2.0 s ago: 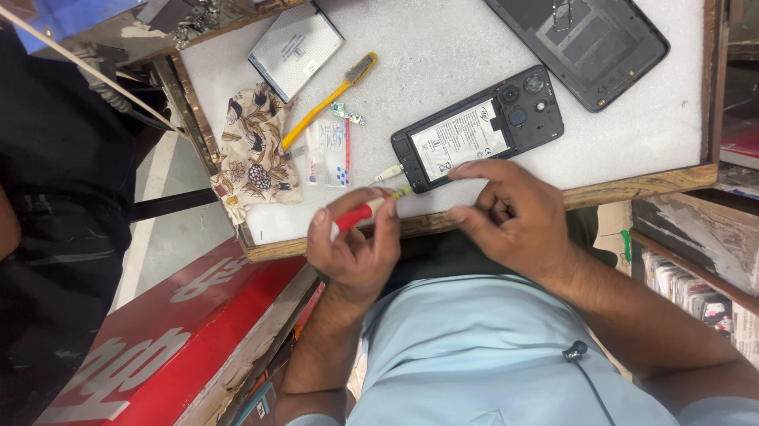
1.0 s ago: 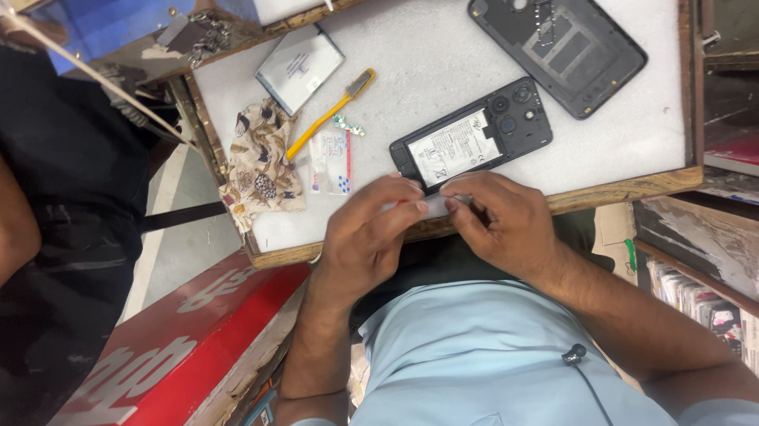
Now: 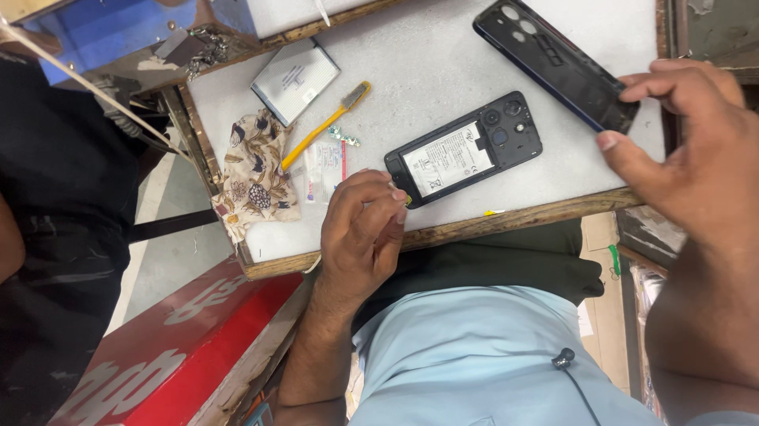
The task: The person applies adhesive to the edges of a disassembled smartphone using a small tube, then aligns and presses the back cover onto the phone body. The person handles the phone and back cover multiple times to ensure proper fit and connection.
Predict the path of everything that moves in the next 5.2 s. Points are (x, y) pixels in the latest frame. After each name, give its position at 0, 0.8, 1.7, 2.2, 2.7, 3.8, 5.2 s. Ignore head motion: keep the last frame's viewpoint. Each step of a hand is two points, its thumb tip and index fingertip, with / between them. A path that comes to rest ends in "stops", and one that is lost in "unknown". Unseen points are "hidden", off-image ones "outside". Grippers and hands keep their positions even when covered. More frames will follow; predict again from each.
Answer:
blue phone back cover: (555, 66) (537, 47) (504, 70) (519, 66) (554, 41) hidden (638, 91)
red-handled screwdriver: hidden hidden hidden hidden (357, 102) (307, 85) (307, 85)
left hand: (409, 210)/(398, 194) (417, 221)/(424, 203) (406, 217)/(418, 209) (414, 219)/(417, 208) (344, 123)/(350, 86) (449, 396)/(469, 378) (421, 260)/(410, 223)
right hand: (601, 133)/(634, 98) (608, 102)/(639, 66) (529, 152)/(564, 100) (553, 128)/(564, 99) (665, 75)/(617, 92) (555, 322)/(481, 288) (653, 108)/(640, 91)

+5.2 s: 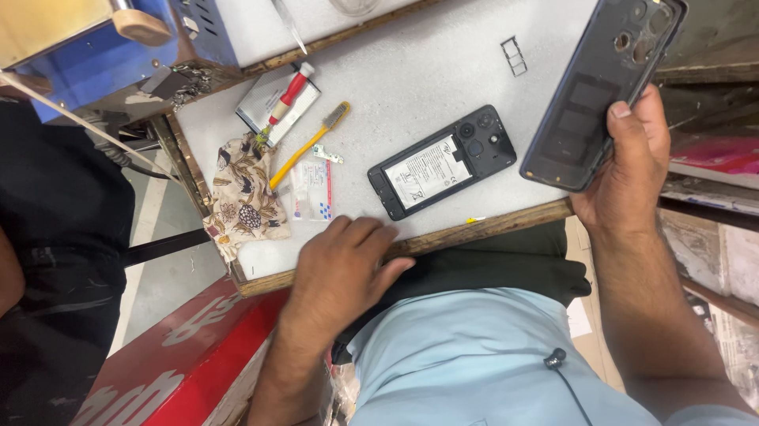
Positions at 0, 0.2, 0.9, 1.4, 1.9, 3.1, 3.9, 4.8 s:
black smartphone body: (441, 162) (441, 166) (391, 166) (417, 141) (435, 130) (452, 191) (444, 209) (433, 194)
blue phone back cover: (602, 90) (603, 89) (530, 101) (459, 129) (437, 129) (453, 190) (447, 205) (438, 187)
left hand: (406, 267)/(393, 231) (435, 221)/(427, 163) (377, 197)/(376, 158) (448, 195)/(364, 125) (461, 184)/(378, 116) (420, 210)/(426, 186) (423, 217)/(429, 191) (429, 193)/(426, 183)
right hand: (619, 105)/(606, 89) (610, 107)/(606, 84) (544, 136)/(540, 107) (470, 160)/(453, 115) (468, 165)/(439, 134) (476, 208)/(466, 176) (455, 216)/(447, 192) (448, 197)/(448, 182)

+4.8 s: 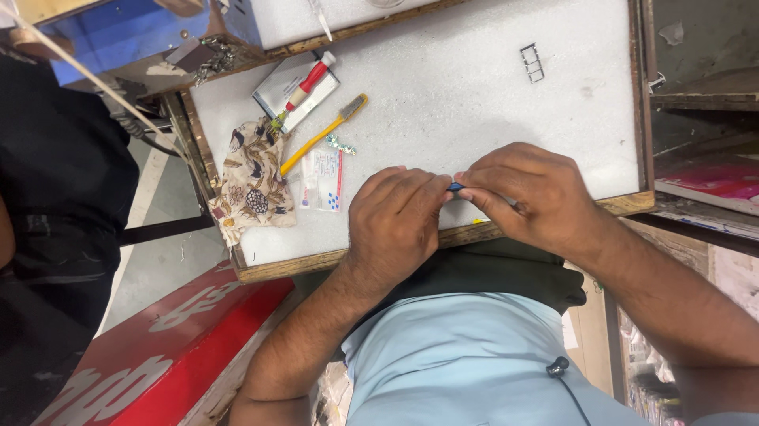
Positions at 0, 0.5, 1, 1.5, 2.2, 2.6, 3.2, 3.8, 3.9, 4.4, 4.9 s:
black smartphone body: (455, 188) (448, 199) (448, 198) (452, 192) (422, 208) (443, 199) (432, 188) (567, 170) (561, 173) (548, 194) (538, 189)
blue phone back cover: (455, 186) (448, 197) (448, 192) (466, 180) (469, 144) (469, 144) (469, 144) (469, 144) (469, 144) (471, 144) (411, 176)
left hand: (448, 190)/(446, 179) (418, 212)/(407, 183) (418, 208)/(395, 170) (431, 208)/(391, 151) (405, 269)/(344, 231) (422, 269)/(357, 235) (377, 250)/(345, 210) (489, 274)/(479, 204) (452, 214)/(462, 164) (462, 189)/(471, 147) (375, 211)/(407, 170)
right hand: (464, 197)/(465, 181) (480, 212)/(475, 185) (469, 225)/(450, 179) (482, 217)/(492, 173) (518, 199)/(523, 129) (513, 215)/(530, 135) (536, 193)/(556, 124) (664, 149)/(567, 113) (658, 149)/(557, 115) (625, 165)/(526, 127) (566, 228)/(513, 129)

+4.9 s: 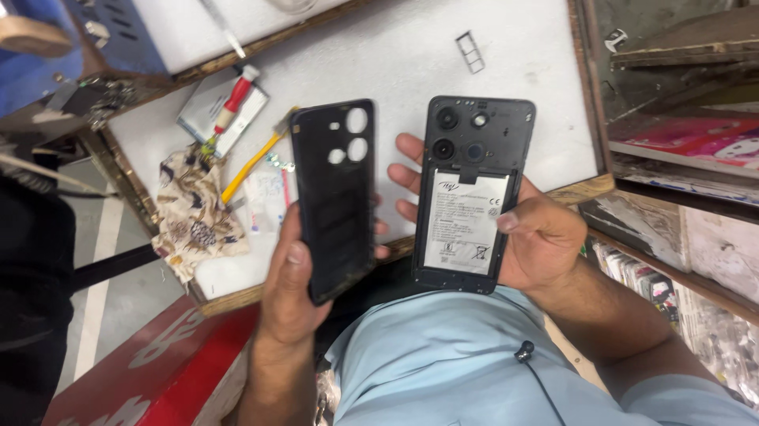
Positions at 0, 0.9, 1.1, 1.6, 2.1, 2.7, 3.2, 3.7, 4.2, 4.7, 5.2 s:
black smartphone body: (472, 194) (410, 183) (408, 182) (414, 186) (419, 182) (423, 180) (419, 181) (423, 184) (431, 180) (432, 173) (433, 168)
blue phone back cover: (336, 199) (346, 204) (346, 202) (353, 190) (364, 190) (372, 188) (368, 189) (373, 189) (377, 184) (322, 172) (322, 172)
left hand: (295, 247)/(341, 187) (334, 270)/(340, 200) (338, 273)/(338, 205) (344, 284)/(334, 210) (355, 291)/(341, 216) (361, 287)/(338, 212) (357, 287)/(335, 212) (361, 287)/(339, 213) (366, 266)/(327, 199) (409, 264)/(377, 198) (418, 266)/(381, 195)
right hand: (503, 233)/(440, 131) (442, 250)/(415, 148) (439, 252)/(415, 153) (452, 255)/(427, 152) (448, 251)/(427, 149) (445, 255)/(427, 154) (448, 260)/(425, 156) (445, 263)/(423, 161) (446, 259)/(423, 167) (445, 263)/(423, 168) (440, 254)/(422, 162)

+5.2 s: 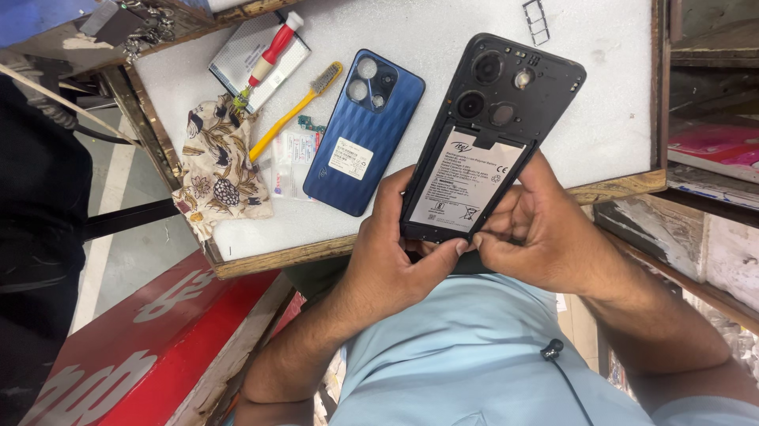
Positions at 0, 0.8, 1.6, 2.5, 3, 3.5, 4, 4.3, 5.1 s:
black smartphone body: (491, 142) (483, 145) (498, 120) (479, 186) (477, 197) (462, 189) (439, 189) (450, 188) (453, 181)
blue phone back cover: (364, 133) (364, 133) (365, 123) (472, 178) (477, 194) (462, 187) (439, 187) (450, 186) (453, 180)
left hand: (458, 246)/(427, 166) (461, 242)/(430, 172) (375, 177)/(348, 121) (459, 236)/(465, 168) (455, 208)/(454, 184) (434, 205)/(426, 174) (421, 197)/(415, 182) (439, 194)/(434, 169) (443, 189)/(445, 170)
right hand: (484, 236)/(480, 133) (482, 235)/(472, 145) (495, 205)/(499, 125) (517, 189)/(531, 118) (506, 198)/(495, 175) (485, 188)/(479, 164) (450, 197)/(452, 169) (457, 195)/(457, 172) (461, 187)/(468, 178)

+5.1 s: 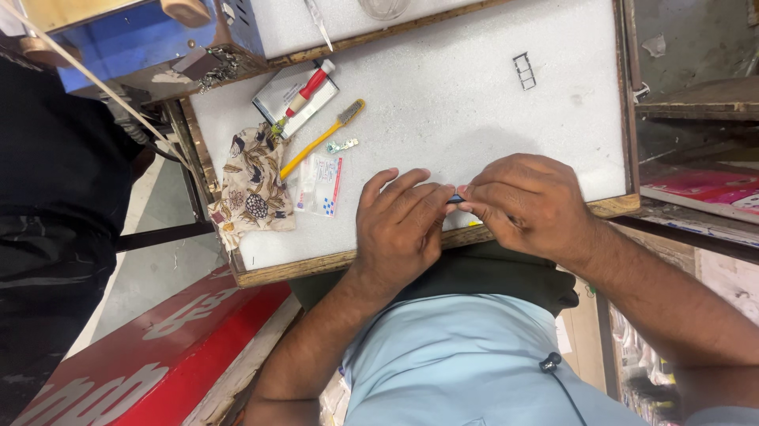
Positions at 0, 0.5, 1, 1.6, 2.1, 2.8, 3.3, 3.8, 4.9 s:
black smartphone body: (455, 199) (421, 208) (443, 203) (466, 230) (466, 205) (453, 195) (508, 200) (448, 206) (430, 204)
blue phone back cover: (455, 198) (421, 205) (443, 199) (466, 227) (466, 199) (453, 190) (508, 197) (448, 203) (430, 200)
left hand: (447, 205)/(448, 188) (409, 210)/(406, 199) (415, 211)/(412, 188) (449, 230)/(450, 205) (439, 222)/(430, 208) (417, 222)/(405, 181) (466, 215)/(467, 189) (423, 220)/(430, 201) (405, 221)/(399, 204)
right hand: (462, 205)/(468, 197) (425, 217)/(428, 196) (461, 205)/(461, 182) (477, 234)/(477, 206) (493, 214)/(509, 187) (462, 205)/(456, 182) (513, 199)/(520, 173) (458, 212)/(458, 187) (452, 204)/(462, 162)

